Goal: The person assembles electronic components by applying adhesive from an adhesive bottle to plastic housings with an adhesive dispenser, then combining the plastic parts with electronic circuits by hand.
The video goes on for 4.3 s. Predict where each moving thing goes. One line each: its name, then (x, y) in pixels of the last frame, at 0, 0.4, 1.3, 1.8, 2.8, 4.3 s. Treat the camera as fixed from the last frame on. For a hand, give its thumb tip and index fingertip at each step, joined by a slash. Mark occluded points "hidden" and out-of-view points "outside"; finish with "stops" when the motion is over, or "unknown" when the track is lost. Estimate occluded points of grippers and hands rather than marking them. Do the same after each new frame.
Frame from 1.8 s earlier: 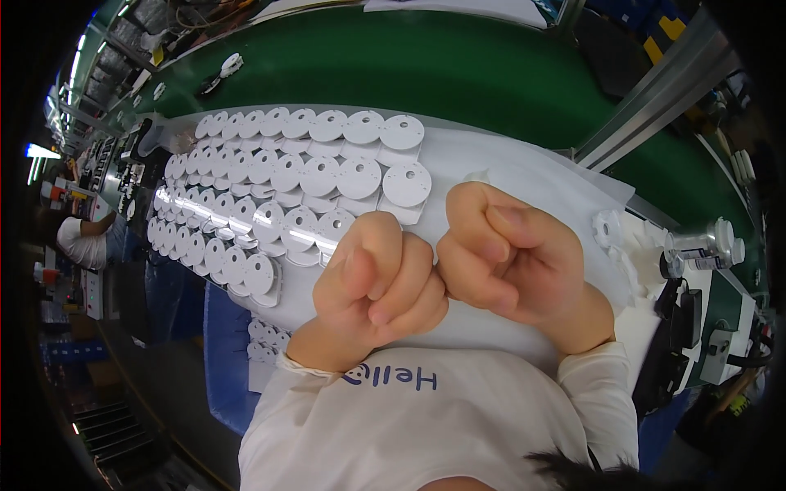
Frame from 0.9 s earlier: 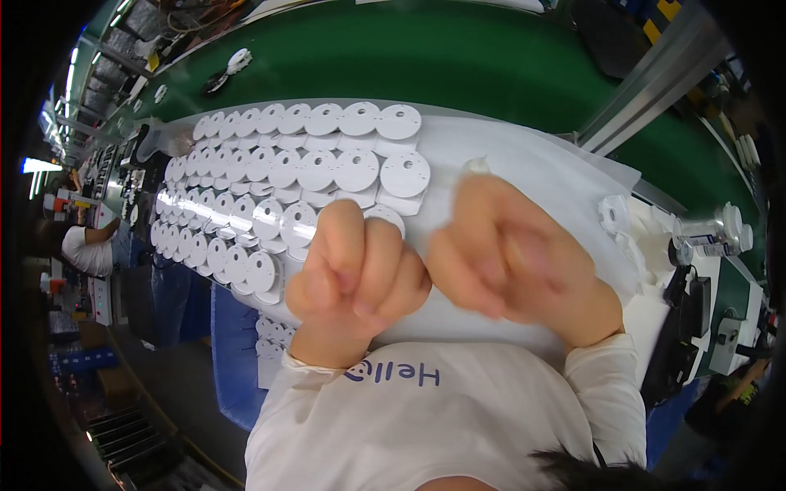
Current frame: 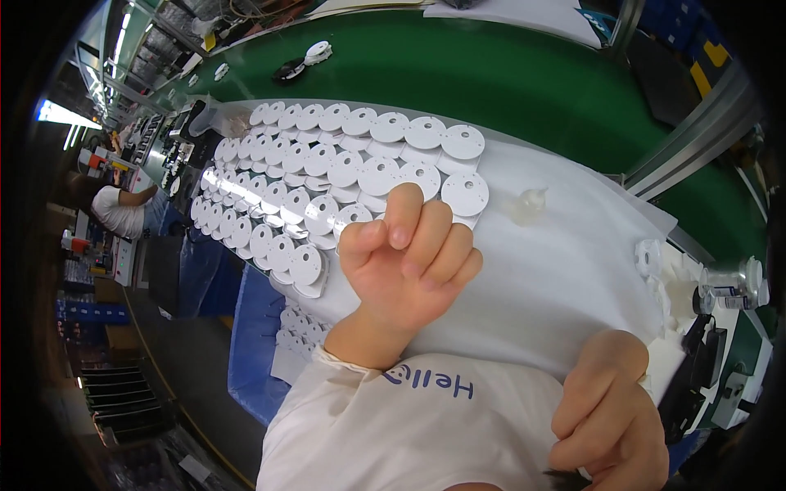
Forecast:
translucent adhesive squeeze bottle: (528, 207) (528, 207) (528, 207) (528, 207) (600, 159) (727, 270)
white plastic housing with wire: (318, 53) (318, 53) (318, 53) (318, 53) (318, 53) (455, 212)
left hand: (380, 229)/(397, 248) (376, 230)/(393, 249) (326, 220)/(345, 238) (302, 208)/(321, 223) (361, 60)/(352, 39) (480, 242)/(442, 205)
right hand: outside/(603, 490) outside/(595, 490) (530, 301)/(516, 304) (536, 273)/(526, 238) (533, 209)/(530, 170) (640, 268)/(694, 221)

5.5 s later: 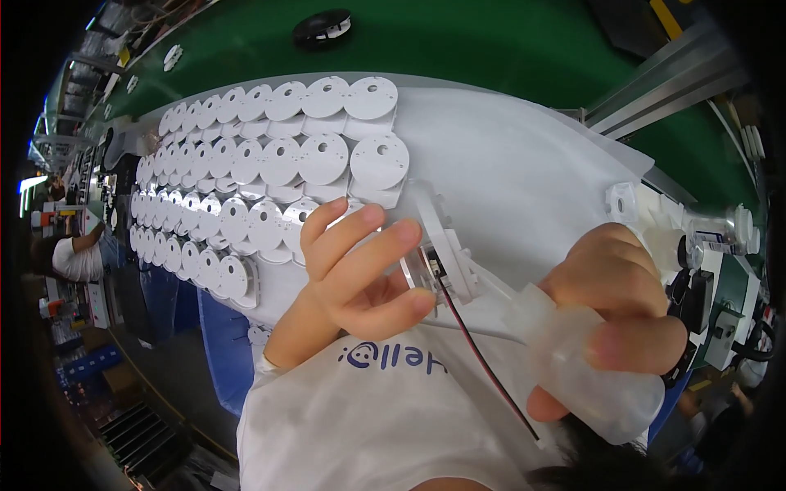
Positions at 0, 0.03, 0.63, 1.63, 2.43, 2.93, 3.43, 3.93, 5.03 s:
translucent adhesive squeeze bottle: (587, 368) (585, 366) (566, 371) (526, 372) (506, 364) (504, 363) (506, 359) (519, 360) (520, 132)
white plastic housing with wire: (432, 249) (433, 249) (430, 247) (410, 226) (406, 221) (397, 217) (380, 210) (373, 200) (438, 15)
left hand: (431, 281)/(432, 294) (432, 282)/(432, 294) (427, 282)/(427, 288) (424, 248)/(378, 221) (432, 275)/(370, 177) (421, 283)/(358, 173) (347, 271)/(356, 173) (330, 252)/(353, 165) outside/(339, 5)
right hand: (511, 412)/(599, 340) (508, 410)/(597, 340) (499, 404)/(572, 358) (486, 393)/(538, 378) (498, 344)/(504, 364) (493, 337)/(496, 369) (498, 330)/(494, 367) (497, 342)/(506, 361) (543, 115)/(503, 122)

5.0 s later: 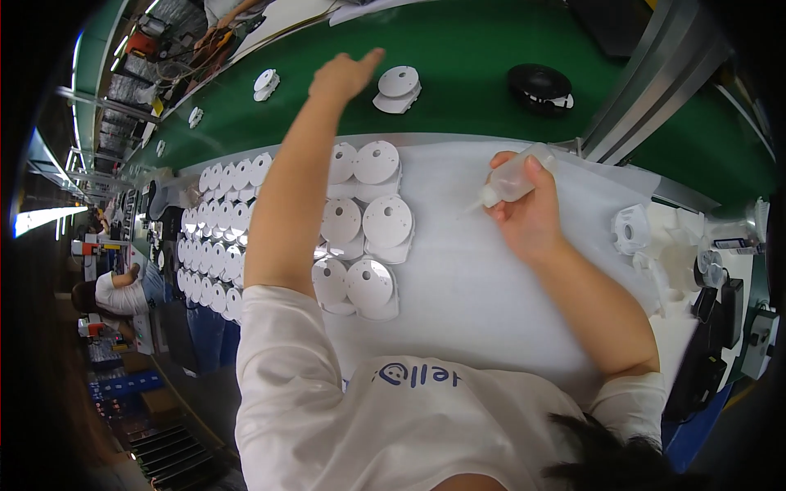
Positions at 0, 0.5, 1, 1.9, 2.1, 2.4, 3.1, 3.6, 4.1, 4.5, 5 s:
translucent adhesive squeeze bottle: (516, 177) (519, 179) (517, 179) (600, 250) (581, 388) (537, 421) (525, 408) (509, 410) (502, 405) (498, 402) (496, 401)
white plastic housing with wire: (265, 85) (265, 85) (278, 84) (359, 240) (391, 292) (414, 299) (421, 293) (414, 291) (411, 285) (410, 284) (382, 282)
left hand: (378, 56)/(347, 64) (295, 93)/(283, 95) (283, 89)/(273, 92) (387, 258)/(329, 193) (408, 288)/(371, 286) (429, 313)/(419, 317) (438, 317)/(428, 314) (445, 316)/(410, 273) (440, 313)/(394, 247) (430, 327)/(392, 247) (356, 337)/(371, 234)
right hand: (534, 156)/(500, 168) (537, 162)/(504, 173) (534, 162)/(500, 172) (564, 292)/(587, 199) (527, 430)/(602, 340) (492, 454)/(549, 436) (484, 429)/(531, 403) (477, 425)/(512, 412) (483, 390)/(501, 412) (480, 391)/(496, 418) (470, 413)/(494, 414)

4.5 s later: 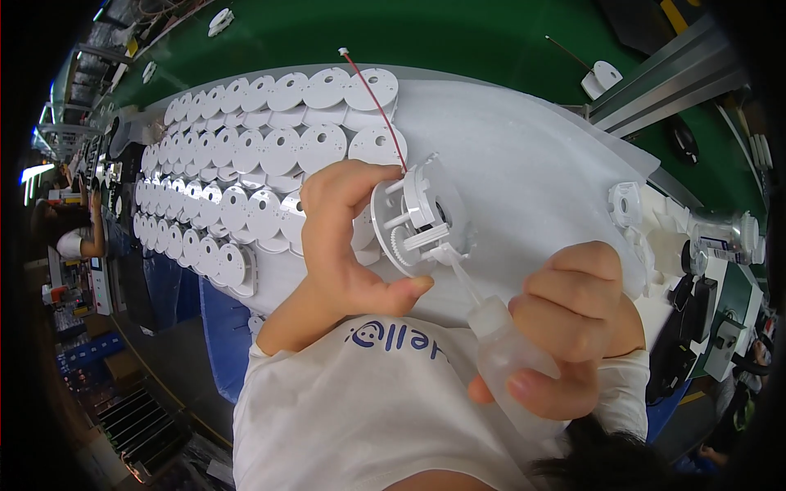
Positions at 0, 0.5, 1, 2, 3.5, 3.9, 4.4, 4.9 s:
translucent adhesive squeeze bottle: (515, 367) (511, 365) (541, 351) (500, 133) stops
white plastic housing with wire: (419, 216) (393, 206) (384, 192) (398, 35) (561, 71) stops
white plastic housing with wire: (221, 22) (221, 22) (221, 22) (221, 22) (221, 22) (221, 22) outside (313, 5)
left hand: (424, 275)/(385, 178) (345, 281)/(360, 162) (311, 239)/(356, 156) (412, 17)/(371, 19) outside (160, 125)/(152, 95) outside/(312, 2) (324, 4)/(299, 4)
right hand: (488, 353)/(519, 385) (473, 379)/(517, 381) (492, 348)/(528, 351) (524, 102)/(482, 130) (526, 101)/(496, 115) (525, 99)/(486, 118) (527, 105)/(491, 119) (530, 106)/(495, 118)

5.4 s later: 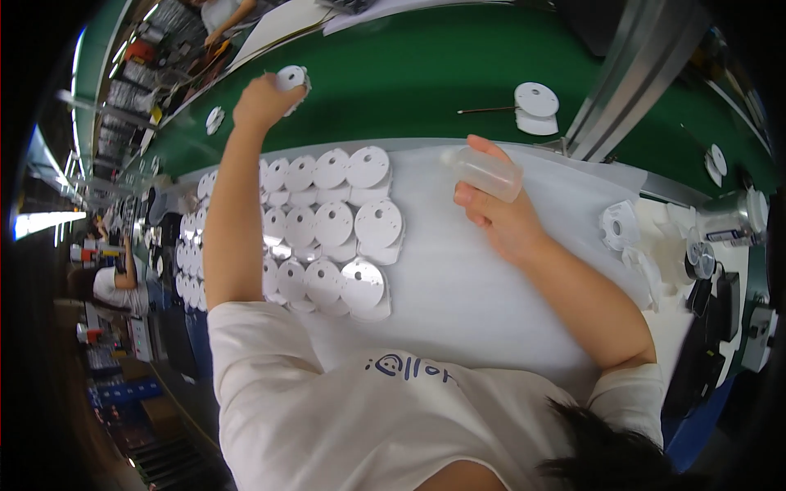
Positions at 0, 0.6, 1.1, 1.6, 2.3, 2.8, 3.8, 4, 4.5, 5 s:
translucent adhesive squeeze bottle: (485, 173) (482, 174) (505, 156) (522, 148) (529, 137) (521, 136) (458, 164) (456, 169) (453, 169) (445, 170)
white plastic housing with wire: (291, 87) (245, 400) (346, 409) (315, 396) (308, 387) (304, 389) hidden hidden hidden hidden
left hand: (302, 89)/(277, 84) (253, 393)/(238, 406) (355, 410)/(340, 412) (325, 396)/(309, 399) (314, 390)/(302, 392) (320, 388)/(300, 395) (408, 371)/(412, 369) (402, 371)/(407, 368) (451, 380)/(457, 367) (460, 367)/(467, 351)
right hand: (468, 189)/(468, 147) (467, 203)/(471, 139) (490, 179)/(491, 136) (506, 168)/(512, 128) (512, 155)/(518, 119) (508, 156)/(512, 123) (450, 190)/(463, 151) (446, 197)/(461, 150) (441, 196)/(456, 149) (436, 202)/(450, 156)

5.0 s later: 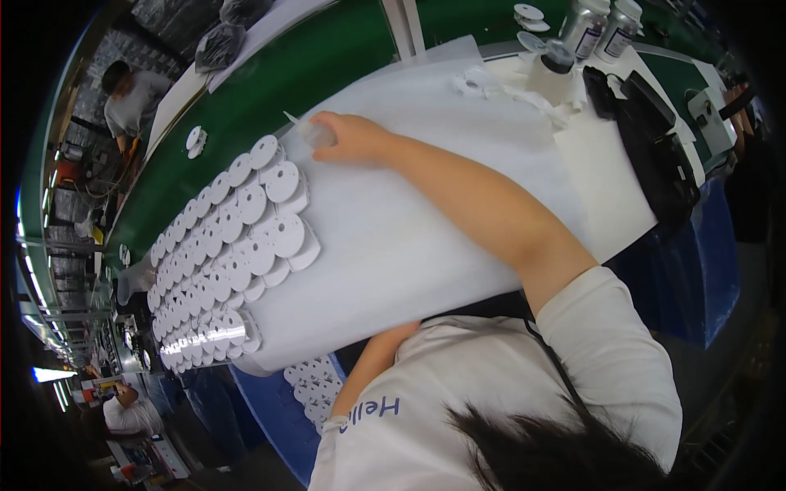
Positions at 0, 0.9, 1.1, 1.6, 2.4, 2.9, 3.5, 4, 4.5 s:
translucent adhesive squeeze bottle: (316, 134) (360, 37) (333, 88) (316, 119) (328, 126) (335, 112) (306, 85) (333, 88) (328, 151)
white plastic housing with wire: (196, 141) (196, 141) (196, 141) (196, 141) (244, 119) (266, 98) (295, 190) (370, 205) (354, 245)
left hand: (434, 306)/(432, 288) (377, 308)/(385, 296) (363, 323)/(372, 311) (329, 361)/(339, 353) (232, 107)/(217, 117) (267, 94)/(246, 92) (244, 204)/(188, 200) (283, 219)/(280, 213) (286, 223)/(287, 226)
right hand: (320, 160)/(317, 123) (351, 34)/(349, 23) (322, 110)/(323, 88) (313, 137)/(320, 109) (324, 142)/(319, 114) (339, 123)/(327, 96) (318, 130)/(295, 69) (337, 141)/(323, 62) (341, 230)/(301, 126)

